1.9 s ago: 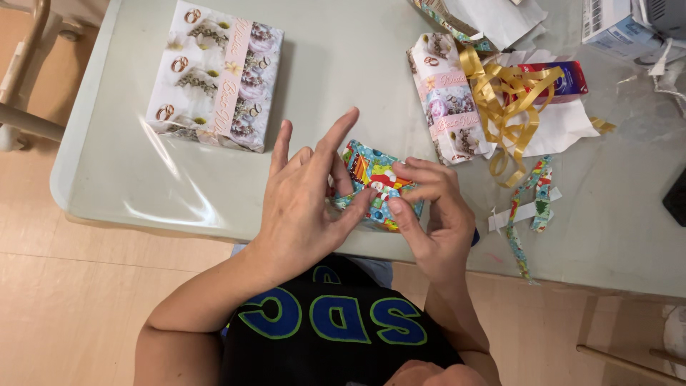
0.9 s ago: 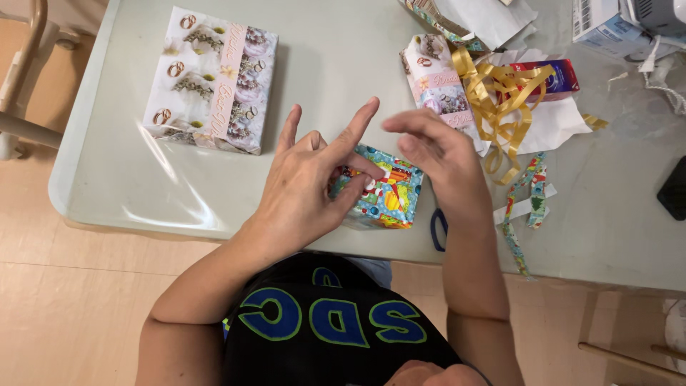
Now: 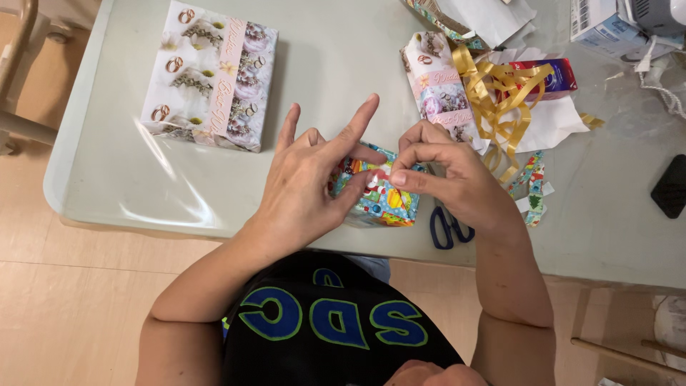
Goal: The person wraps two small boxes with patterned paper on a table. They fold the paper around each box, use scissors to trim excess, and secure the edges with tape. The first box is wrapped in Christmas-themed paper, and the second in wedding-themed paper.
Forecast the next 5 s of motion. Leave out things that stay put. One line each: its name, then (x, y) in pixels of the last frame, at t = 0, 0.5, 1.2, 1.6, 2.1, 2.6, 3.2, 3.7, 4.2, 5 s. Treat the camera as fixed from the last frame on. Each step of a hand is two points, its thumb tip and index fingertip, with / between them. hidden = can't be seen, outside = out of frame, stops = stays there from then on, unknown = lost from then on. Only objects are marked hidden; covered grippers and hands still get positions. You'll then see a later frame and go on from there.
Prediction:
box wrapped in Christmas paper: (377, 188) (378, 186) (380, 187) (382, 188) (382, 188) (379, 185) (370, 221) (366, 197) (361, 166) (367, 162)
left hand: (365, 179)/(375, 95) (361, 174)/(371, 90) (361, 179)/(367, 95) (360, 178)/(364, 95) (364, 178)/(367, 96) (313, 208)/(303, 135) (330, 260)/(353, 171) (327, 231)/(331, 160) (335, 208)/(322, 153) (356, 200)/(363, 185)
right hand: (394, 182)/(397, 184) (388, 180)/(400, 179) (382, 181)/(410, 177) (378, 187)/(416, 176) (405, 189)/(432, 179) (370, 245)/(376, 203) (402, 183)/(371, 181) (446, 177)/(407, 165) (373, 200)/(403, 157) (366, 198)/(375, 181)

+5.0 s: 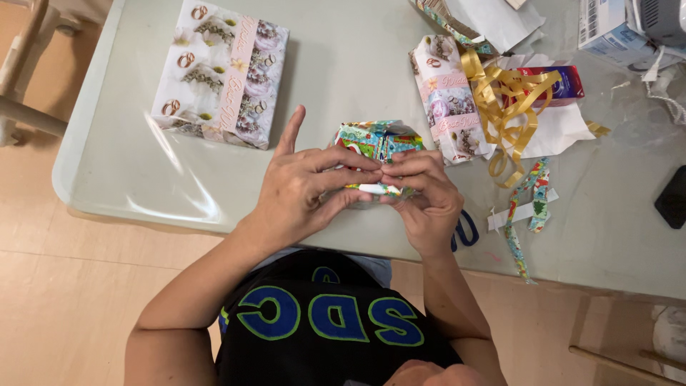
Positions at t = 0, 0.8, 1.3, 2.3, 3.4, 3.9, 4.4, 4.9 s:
box wrapped in Christmas paper: (377, 161) (385, 169) (386, 167) (382, 163) (379, 160) (371, 152) (361, 140) (361, 140)
small roll of clear tape: hidden hidden hidden hidden hidden hidden (304, 212) (330, 241)
left hand: (365, 198)/(373, 183) (373, 212)/(382, 193) (371, 209)/(387, 189) (364, 200)/(378, 182) (360, 191)/(368, 177) (358, 223)/(369, 144) (259, 292)/(289, 143) (331, 328)/(338, 201)
right hand: (374, 196)/(384, 179) (402, 145)/(382, 133) (378, 162)/(381, 89) (433, 140)/(442, 101) (386, 176)/(394, 164) (392, 191)/(417, 159) (369, 231)/(378, 223) (346, 231)/(354, 222)

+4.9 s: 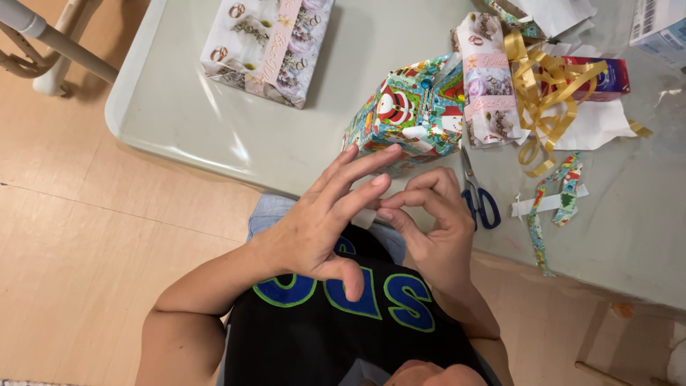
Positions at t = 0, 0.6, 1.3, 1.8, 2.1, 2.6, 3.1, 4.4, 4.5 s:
blue-handled scissors: (474, 189) (474, 189) (474, 189) (474, 189) (474, 189) (474, 189) (474, 189) (424, 240) (418, 237)
small roll of clear tape: (363, 217) (373, 211) (401, 241) (402, 240) (403, 229) (394, 226) (385, 222) (364, 228) (361, 224)
left hand: (357, 303)/(382, 175) (376, 284)/(389, 157) (390, 256)/(405, 195) (400, 242)/(400, 227) (395, 226)/(404, 217) (385, 204)/(395, 190) (379, 201)/(389, 196) (371, 223)/(392, 207) (369, 226)/(391, 212)
right hand: (379, 209)/(388, 201) (388, 205)/(394, 205) (410, 221)/(415, 222) (409, 208)/(421, 202) (411, 228)/(415, 198) (378, 234)/(403, 233) (366, 241)/(388, 227) (431, 285)/(440, 240) (429, 279)/(433, 235)

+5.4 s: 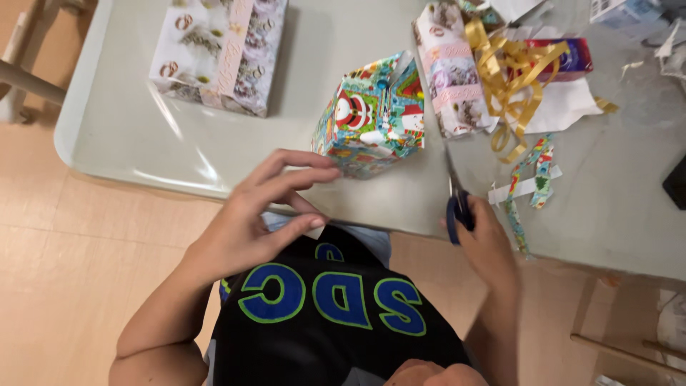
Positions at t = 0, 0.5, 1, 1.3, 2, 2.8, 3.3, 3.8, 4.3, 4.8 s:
box wrapped in Christmas paper: (371, 118) (371, 118) (391, 128) (394, 136) (400, 133) (393, 133) (391, 141) (387, 143) (389, 136) (387, 136)
blue-handled scissors: (457, 196) (446, 178) (494, 194) stops
small roll of clear tape: (314, 227) (289, 139) (338, 82) (336, 83) (354, 65) (360, 63) (357, 53) (353, 42) (350, 31) (354, 44)
left hand: (316, 220)/(334, 175) (336, 178)/(260, 89) (400, 164)/(314, 43) (403, 152)/(296, 37) (402, 126)/outside (396, 123)/outside (399, 134)/outside (397, 136)/outside (403, 85)/outside (401, 102)/outside
right hand: (449, 221)/(460, 204) (439, 184)/(455, 164) (396, 176)/(411, 139) (417, 151)/(413, 133) (422, 141)/(435, 83) (433, 111)/(425, 87) (400, 118)/(387, 91) (465, 183)/(387, 107) (389, 166)/(394, 116) (386, 160)/(392, 136)

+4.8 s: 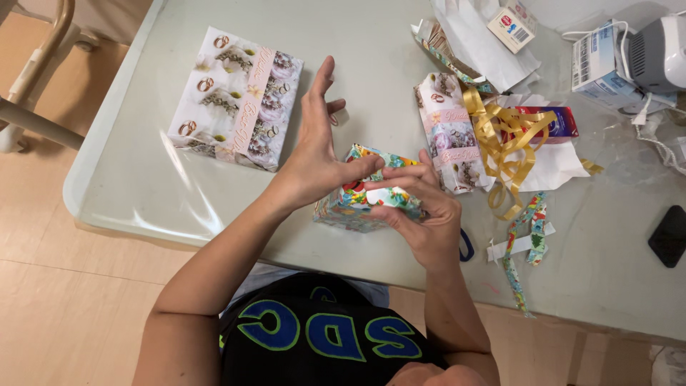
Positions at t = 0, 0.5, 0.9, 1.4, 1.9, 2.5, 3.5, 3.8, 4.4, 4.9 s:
box wrapped in Christmas paper: (370, 190) (371, 191) (370, 193) (371, 192) (376, 189) (381, 196) (383, 196) (384, 197) stops
small roll of clear tape: (339, 115) (337, 119) (340, 124) (338, 123) (337, 112) (364, 127) hidden hidden hidden hidden
left hand: (381, 162)/(324, 58) (376, 166)/(322, 66) (381, 169)/(327, 64) (377, 168)/(323, 66) (383, 167)/(328, 57) (386, 182)/(370, 79) (383, 179)/(388, 90) (381, 175)/(386, 89) (381, 178)/(385, 88) (382, 185)/(386, 89)
right hand: (369, 212)/(374, 191) (368, 206)/(377, 202) (377, 205)/(384, 190) (388, 184)/(407, 190) (392, 178)/(420, 137) (398, 102)/(389, 91) (415, 170)/(406, 176) (405, 177)/(403, 184) (398, 185)/(412, 188) (402, 179)/(415, 192)

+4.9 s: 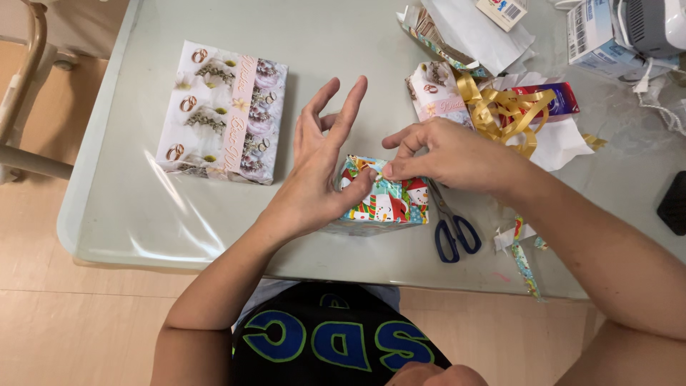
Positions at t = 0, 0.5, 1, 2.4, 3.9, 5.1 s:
box wrapped in Christmas paper: (379, 195) (378, 196) (384, 194) (397, 199) (163, 112) (163, 112)
left hand: (369, 180)/(360, 83) (369, 181)/(360, 83) (372, 176)/(361, 85) (373, 182)/(358, 87) (216, 224)/(202, 183) (241, 203)/(202, 162)
right hand: (390, 172)/(405, 183) (396, 178)/(407, 177) (393, 171)/(393, 177) (397, 185)/(436, 188) (261, 133)/(279, 108) (344, 181)/(359, 149)

